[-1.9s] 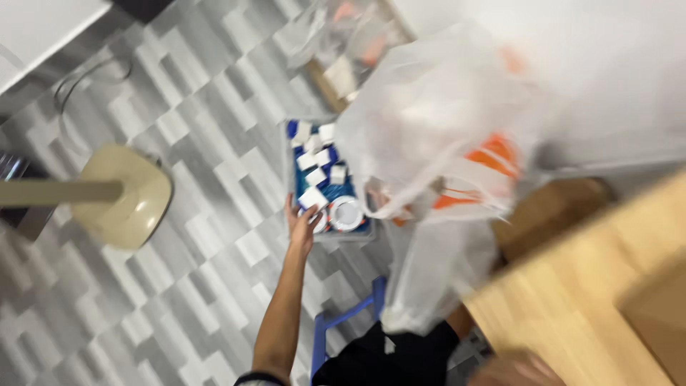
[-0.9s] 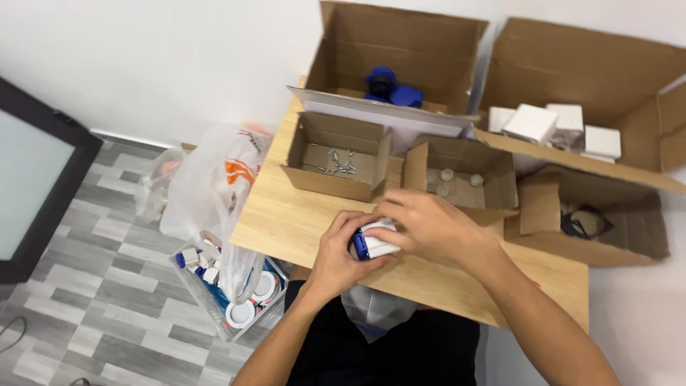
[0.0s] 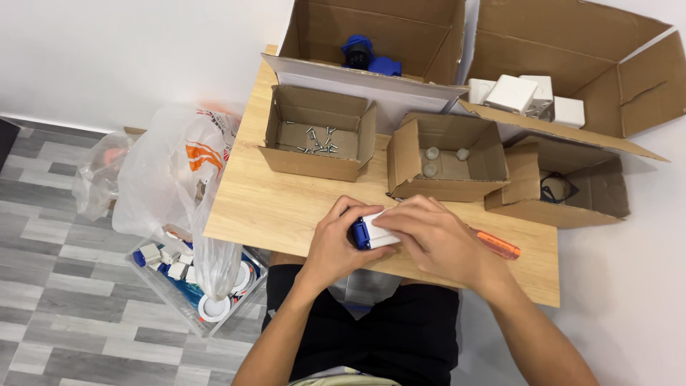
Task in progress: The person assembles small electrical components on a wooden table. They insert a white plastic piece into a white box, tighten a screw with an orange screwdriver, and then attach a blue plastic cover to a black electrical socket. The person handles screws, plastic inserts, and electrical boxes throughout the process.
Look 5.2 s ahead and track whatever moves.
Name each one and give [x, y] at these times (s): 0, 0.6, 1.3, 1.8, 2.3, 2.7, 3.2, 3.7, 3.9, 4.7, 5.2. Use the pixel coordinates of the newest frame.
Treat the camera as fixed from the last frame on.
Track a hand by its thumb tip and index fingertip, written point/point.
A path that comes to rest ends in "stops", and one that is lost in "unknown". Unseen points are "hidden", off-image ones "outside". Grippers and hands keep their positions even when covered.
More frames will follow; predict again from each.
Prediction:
white electrical box with blue socket cover: [374, 231] [375, 232] [377, 232] [373, 234] [374, 233] [374, 237] [377, 237] [384, 237] [385, 237] [389, 232] [389, 232]
white round plastic insert: hidden hidden [392, 228] hidden hidden hidden hidden hidden hidden [406, 194] [406, 179]
left hand: [390, 253]/[382, 209] [391, 254]/[383, 209] [393, 255]/[383, 211] [393, 255]/[386, 211] [393, 256]/[386, 211] [396, 257]/[386, 214] [397, 256]/[390, 215] [397, 256]/[390, 213] [397, 258]/[391, 215] [406, 201]/[409, 186] [407, 188]/[403, 173]
right hand: [391, 229]/[378, 224] [397, 233]/[387, 231] [402, 232]/[376, 229] [392, 234]/[381, 230] [390, 234]/[387, 227] [399, 242]/[375, 233] [393, 238]/[399, 237] [406, 248]/[390, 239] [408, 243]/[395, 230] [407, 206]/[408, 189] [405, 192]/[403, 177]

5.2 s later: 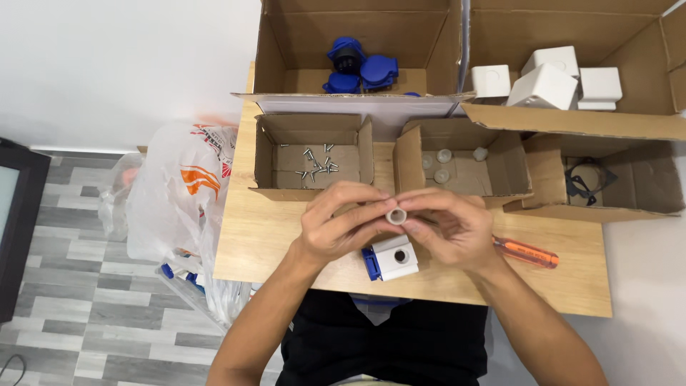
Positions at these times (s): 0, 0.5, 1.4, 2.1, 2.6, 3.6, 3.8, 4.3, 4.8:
white electrical box with blue socket cover: [390, 259] [390, 259] [390, 259] [390, 259] [390, 259] [390, 265] [386, 254] [342, 250] [340, 268]
orange screwdriver: [510, 248] [510, 248] [510, 248] [510, 248] [510, 248] [510, 248] [510, 248] [479, 244] [518, 282]
white round plastic insert: [397, 216] [405, 219] [401, 217] [399, 218] [396, 220] [446, 171] stops
left hand: [402, 219]/[394, 205] [403, 226]/[400, 215] [402, 225]/[397, 215] [398, 228]/[392, 220] [400, 232]/[388, 218] [387, 291]/[413, 262] [381, 280]/[408, 253] [364, 282]/[351, 226] [362, 289]/[337, 257]
right hand: [403, 220]/[398, 204] [407, 228]/[404, 205] [410, 224]/[401, 203] [409, 228]/[402, 207] [409, 226]/[404, 209] [470, 204]/[465, 202] [500, 236]/[493, 237] [492, 272]/[509, 246] [550, 298]/[561, 285]

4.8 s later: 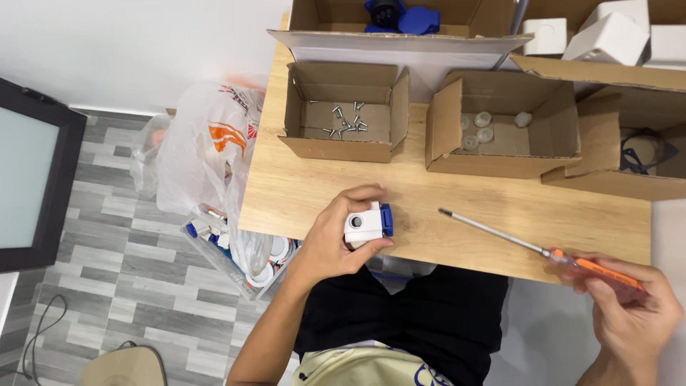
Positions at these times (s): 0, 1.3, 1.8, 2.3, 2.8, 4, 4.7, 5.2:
orange screwdriver: [552, 255] [496, 253] [493, 251] [486, 241] [493, 246] [485, 240] [492, 244] [488, 251]
left hand: [391, 243]/[368, 210] [391, 241]/[389, 217] [390, 240]/[388, 218] stops
right hand: [587, 273]/[601, 261] [547, 273]/[551, 250] [538, 272]/[537, 248] [534, 268]/[528, 229] [532, 261]/[538, 247] [565, 246]/[535, 224] [532, 264]/[538, 262] [542, 233]/[516, 254]

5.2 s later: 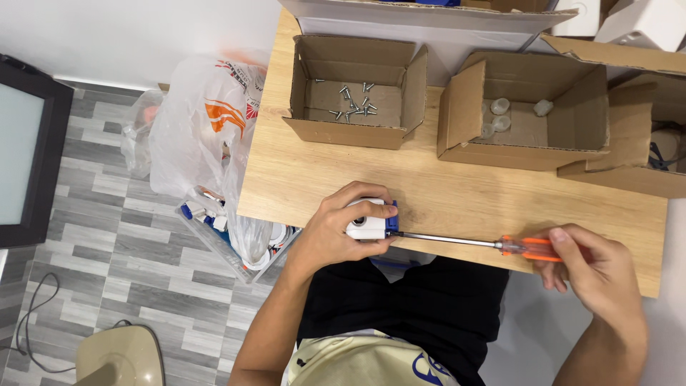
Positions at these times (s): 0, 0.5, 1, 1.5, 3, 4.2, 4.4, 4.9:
white electrical box with blue socket cover: [371, 219] [371, 219] [370, 219] [370, 219] [367, 232] [368, 239] [368, 239] [373, 220]
orange screwdriver: [501, 246] [503, 241] [504, 239] [507, 242] [523, 248] [552, 225] [558, 209] [551, 212]
left hand: [395, 234]/[394, 212] [397, 235]/[394, 212] [397, 235]/[394, 212] [398, 236]/[393, 212] [390, 245]/[390, 219] [338, 191]/[313, 221] [331, 128]/[330, 70] [396, 231]/[381, 185]
right hand: [555, 228]/[526, 248] [557, 264]/[578, 273] [554, 245]/[543, 239] [565, 264]/[563, 236] [562, 284]/[575, 291] [592, 263]/[613, 268] [589, 247]/[609, 246] [604, 239]/[619, 227]

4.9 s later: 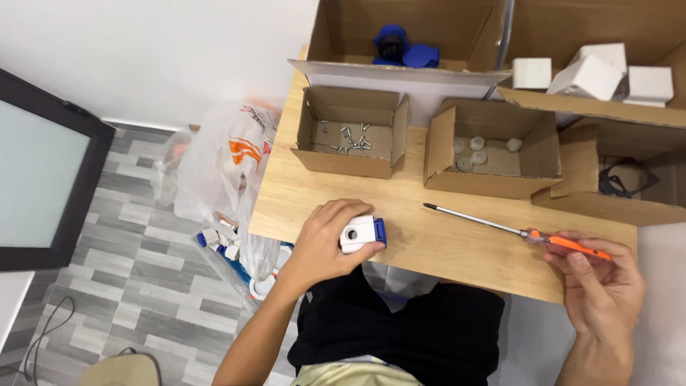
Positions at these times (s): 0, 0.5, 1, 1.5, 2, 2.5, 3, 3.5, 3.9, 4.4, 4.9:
white electrical box with blue socket cover: [362, 234] [370, 215] [369, 217] [369, 217] [369, 221] stops
orange screwdriver: [524, 234] [517, 250] [492, 241] [488, 238] stops
left hand: [382, 244]/[370, 206] [389, 232]/[380, 210] [388, 235]/[386, 211] [387, 235]/[386, 213] [385, 240]/[386, 219] stops
right hand: [571, 258]/[582, 247] [582, 257]/[577, 251] [551, 246]/[550, 241] [545, 238]/[544, 236] [531, 237]/[529, 246] [525, 258]/[529, 253] [525, 232]/[512, 253] [524, 256]/[533, 257] [536, 218]/[522, 244] [521, 256]/[540, 253] [525, 234]/[509, 242]

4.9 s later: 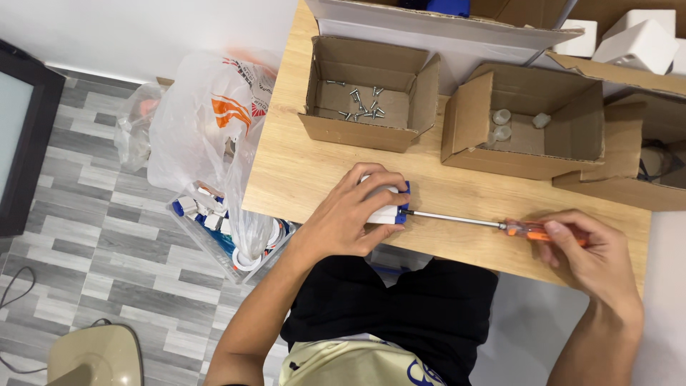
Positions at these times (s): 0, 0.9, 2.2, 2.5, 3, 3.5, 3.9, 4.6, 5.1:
white electrical box with blue socket cover: [385, 204] [384, 205] [384, 205] [384, 204] [387, 205] [384, 210] [383, 213] [379, 218] [384, 225]
orange screwdriver: [503, 226] [504, 228] [505, 231] [508, 227] [504, 225] [508, 221] [506, 227] [509, 222] [530, 214]
small metal screw: [404, 211] [405, 212] [405, 213] [404, 212] [406, 214] [404, 216] [403, 220] [402, 223] [422, 211]
left hand: [403, 228]/[406, 201] [404, 226]/[405, 200] [403, 226]/[404, 200] [402, 225]/[404, 201] [403, 225]/[406, 202] [402, 230]/[403, 207] [401, 233]/[402, 208] [398, 237]/[400, 212] [415, 223]/[423, 206]
right hand: [550, 221]/[529, 228] [552, 231]/[538, 229] [557, 223]/[533, 235] [545, 247]/[555, 230] [589, 216]/[551, 215] [554, 244]/[560, 228] [563, 247]/[577, 218] [556, 256]/[576, 257] [573, 251]/[597, 250]

